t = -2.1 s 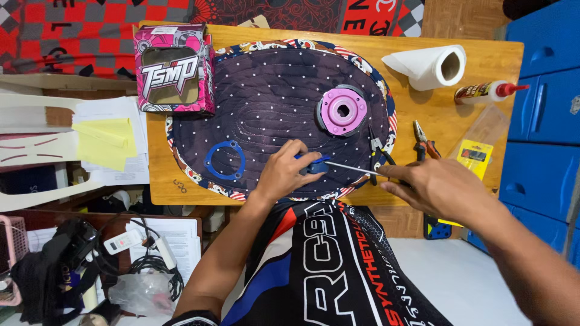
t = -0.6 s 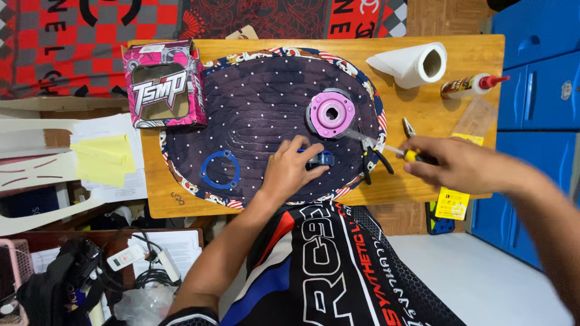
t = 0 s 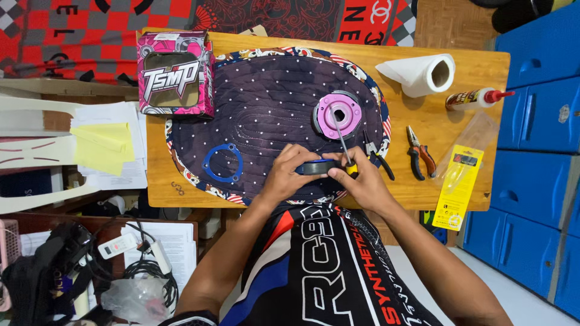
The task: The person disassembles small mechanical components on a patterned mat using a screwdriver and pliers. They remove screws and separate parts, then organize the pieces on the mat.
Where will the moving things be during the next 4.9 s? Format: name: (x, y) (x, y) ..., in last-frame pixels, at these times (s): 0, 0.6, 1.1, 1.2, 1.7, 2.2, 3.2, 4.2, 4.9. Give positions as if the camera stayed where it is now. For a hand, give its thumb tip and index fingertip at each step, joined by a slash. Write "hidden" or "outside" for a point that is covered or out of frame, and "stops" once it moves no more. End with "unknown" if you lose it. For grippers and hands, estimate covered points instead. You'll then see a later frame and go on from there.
yellow and black screwdriver: (349, 161) (381, 189) (380, 179) (384, 181) (378, 174) (385, 169) (339, 154) (381, 173) (365, 169)
blue clutch base plate: (314, 163) (315, 163) (318, 163) (317, 162) (318, 160) (315, 159) (300, 154) (311, 155) (311, 155)
dark clutch shoe ring with yellow springs: (314, 168) (314, 172) (317, 172) (317, 171) (316, 168) (314, 166) (300, 153) (313, 163) (313, 164)
left hand: (322, 176)/(318, 160) (324, 180)/(320, 157) (325, 181)/(326, 159) (324, 181)/(326, 159) (324, 177)/(327, 156) (324, 175)/(323, 154) (288, 149)/(289, 144) (318, 169)/(317, 150) (318, 170)/(320, 152)
right hand: (330, 169)/(344, 163) (376, 195)/(382, 195) (370, 184)/(378, 188) (374, 192)/(375, 189) (380, 179)/(379, 174) (388, 181)/(377, 166) (323, 162)/(325, 147) (375, 179)/(374, 171) (368, 181)/(351, 164)

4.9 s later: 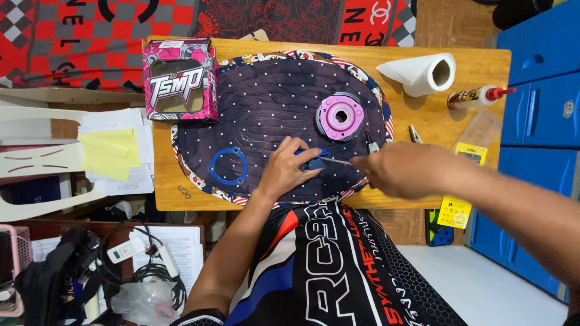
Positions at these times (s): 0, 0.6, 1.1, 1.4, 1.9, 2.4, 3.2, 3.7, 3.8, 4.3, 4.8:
yellow and black screwdriver: (364, 166) (376, 165) (372, 158) (335, 172) hidden hidden (338, 180) stops
black-handled snap ring pliers: (373, 149) (373, 149) (373, 149) (373, 149) (373, 149) (373, 149) (380, 160) (364, 182) (357, 181) (353, 178) (350, 180)
blue clutch base plate: (311, 155) (312, 156) (296, 148) (294, 173) (295, 180) (296, 182) (297, 172) (305, 169) (307, 171) (315, 173) (319, 174)
dark clutch shoe ring with yellow springs: (314, 163) (313, 164) (301, 153) (296, 172) (295, 180) (296, 181) (298, 172) (305, 176) (307, 177) (316, 180) (320, 181)
left hand: (319, 170)/(319, 152) (319, 172)/(321, 153) (309, 153)/(298, 141) (299, 162)/(290, 151) (291, 166)/(289, 148) (293, 167)/(293, 151) (297, 167)/(291, 153) (313, 182)/(311, 163) (314, 183)/(313, 165) (318, 187)/(319, 168) (323, 188)/(325, 170)
right hand: (368, 178)/(351, 162) (372, 178)/(356, 170) (374, 170)/(374, 154) (334, 177)/(337, 162) (298, 169)/(294, 152) (299, 170)/(300, 154) (365, 174)/(387, 154) (367, 188)/(363, 179) (360, 188)/(358, 176) (353, 182)/(356, 184) (354, 189)/(350, 176)

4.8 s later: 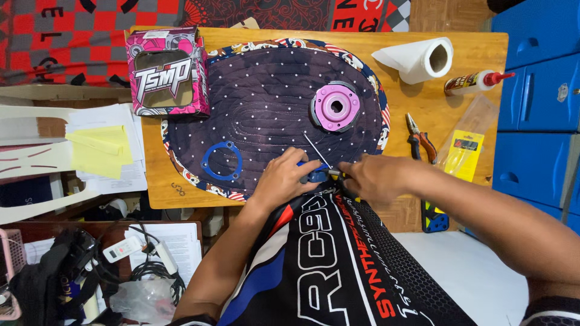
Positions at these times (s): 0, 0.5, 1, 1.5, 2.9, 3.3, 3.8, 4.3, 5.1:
black-handled snap ring pliers: (344, 174) (348, 174) (362, 159) (345, 166) (334, 168) (350, 148) (342, 161) (334, 153) (347, 141)
blue clutch base plate: (313, 168) (316, 170) (285, 164) (292, 165) (297, 169) (287, 163) (287, 163) (294, 159) (281, 147)
dark clutch shoe ring with yellow springs: (314, 176) (317, 177) (289, 172) (292, 173) (301, 175) (294, 168) (291, 170) (299, 164) (285, 153)
left hand: (317, 183)/(319, 164) (322, 182)/(323, 165) (287, 182)/(281, 154) (288, 183)/(292, 157) (306, 182)/(304, 160) (295, 180)/(285, 154) (293, 177)/(289, 151) (303, 171)/(296, 148) (295, 161)/(283, 142)
right hand: (349, 183)/(344, 170) (365, 185)/(343, 160) (357, 167)/(347, 161) (343, 176)/(335, 161) (338, 170)/(320, 153) (343, 160)/(336, 140) (336, 172)/(331, 155) (332, 165)/(326, 147) (350, 154)/(343, 131)

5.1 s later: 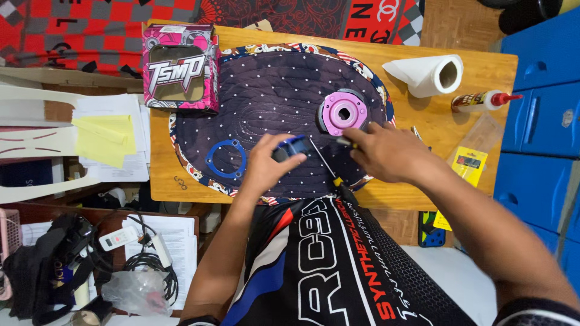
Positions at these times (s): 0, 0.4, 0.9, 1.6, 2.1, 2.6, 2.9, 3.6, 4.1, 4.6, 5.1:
black-handled snap ring pliers: (353, 144) (359, 163) (354, 164) stops
blue clutch base plate: (288, 145) (283, 159) (291, 172) (292, 172) (292, 173) (294, 170) (294, 170) (297, 166) (292, 176) (291, 179) (292, 168)
dark clutch shoe ring with yellow springs: (292, 151) (285, 158) (292, 171) (292, 171) (293, 172) (293, 169) (294, 170) (297, 166) (293, 175) (295, 178) (300, 169)
left hand: (301, 160)/(291, 140) (261, 137)/(276, 142) (281, 147)/(291, 151) (284, 168)/(273, 156) (286, 170)/(276, 154) (279, 171)/(268, 172) (274, 172)/(277, 175) (286, 169)/(282, 177) (285, 168)/(276, 164) (278, 168)/(287, 163) (302, 179)/(286, 156)
right hand: (356, 157)/(350, 134) (354, 173)/(360, 152) (296, 161)/(295, 143) (299, 163)/(303, 155) (301, 162)/(301, 158) (308, 165)/(320, 149) (314, 172)/(318, 169) (309, 167)/(316, 168) (298, 170)/(288, 149) (296, 162)/(280, 151) (301, 156)/(300, 174)

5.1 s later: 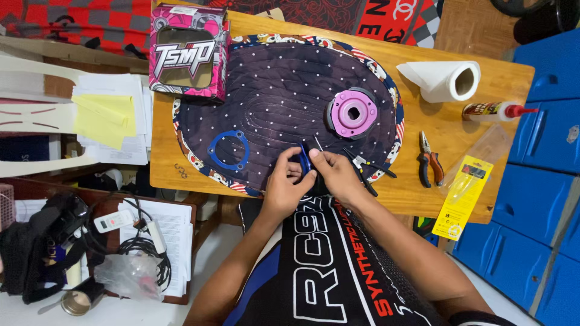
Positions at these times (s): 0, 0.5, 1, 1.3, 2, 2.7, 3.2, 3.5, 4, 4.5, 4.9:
blue clutch base plate: (304, 163) (298, 164) (293, 163) (293, 166) (296, 161) (301, 168) (298, 168) (299, 169) (298, 176) (300, 176) (296, 169)
dark clutch shoe ring with yellow springs: (312, 165) (306, 161) (304, 159) (305, 160) (309, 157) (311, 161) (308, 165) (309, 166) (308, 173) (312, 177) (312, 164)
left hand: (313, 175)/(299, 150) (312, 177)/(295, 145) (293, 164)/(285, 146) (294, 164)/(287, 148) (303, 170)/(289, 139) (302, 167)/(312, 152) (297, 160)/(304, 154) (298, 161)/(303, 158) (298, 165)/(306, 164) (303, 168)/(309, 160) (302, 175)/(292, 144)
right hand: (314, 152)/(310, 170) (317, 149)/(315, 163) (304, 179)/(303, 171) (302, 179)/(301, 170) (308, 178)/(300, 169) (306, 178)/(300, 170) (310, 190)/(302, 171) (310, 189)/(303, 174) (312, 190)/(303, 178) (319, 169)/(319, 180) (317, 179)/(310, 175)

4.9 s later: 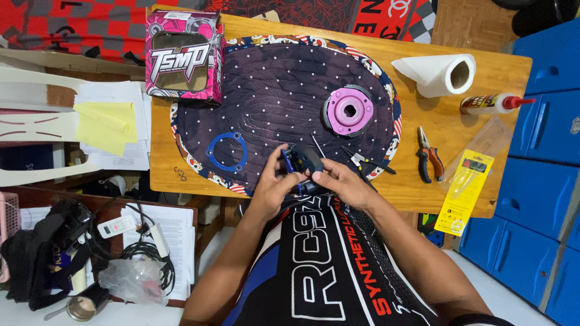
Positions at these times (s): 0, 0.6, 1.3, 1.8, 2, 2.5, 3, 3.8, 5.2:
blue clutch base plate: (292, 169) (295, 176) (284, 152) (286, 152) (282, 151) (282, 147) (268, 147) (265, 128) (251, 96)
dark clutch shoe ring with yellow springs: (307, 164) (307, 170) (300, 150) (299, 150) (306, 146) (304, 143) (307, 149) (296, 170) (290, 168)
left hand: (298, 175)/(287, 144) (292, 164)/(303, 162) (273, 148)/(285, 165) (292, 159)/(282, 125) (286, 154)/(276, 123) (283, 145)/(271, 123) (270, 145)/(261, 119) (236, 121)/(259, 97) (235, 87)/(234, 95)
right hand: (313, 178)/(306, 174) (305, 192)/(303, 174) (300, 166)/(292, 148) (300, 157)/(294, 146) (305, 156)/(303, 145) (299, 176)/(298, 141) (301, 177)/(304, 140) (308, 191)/(298, 178) (263, 88)/(267, 89)

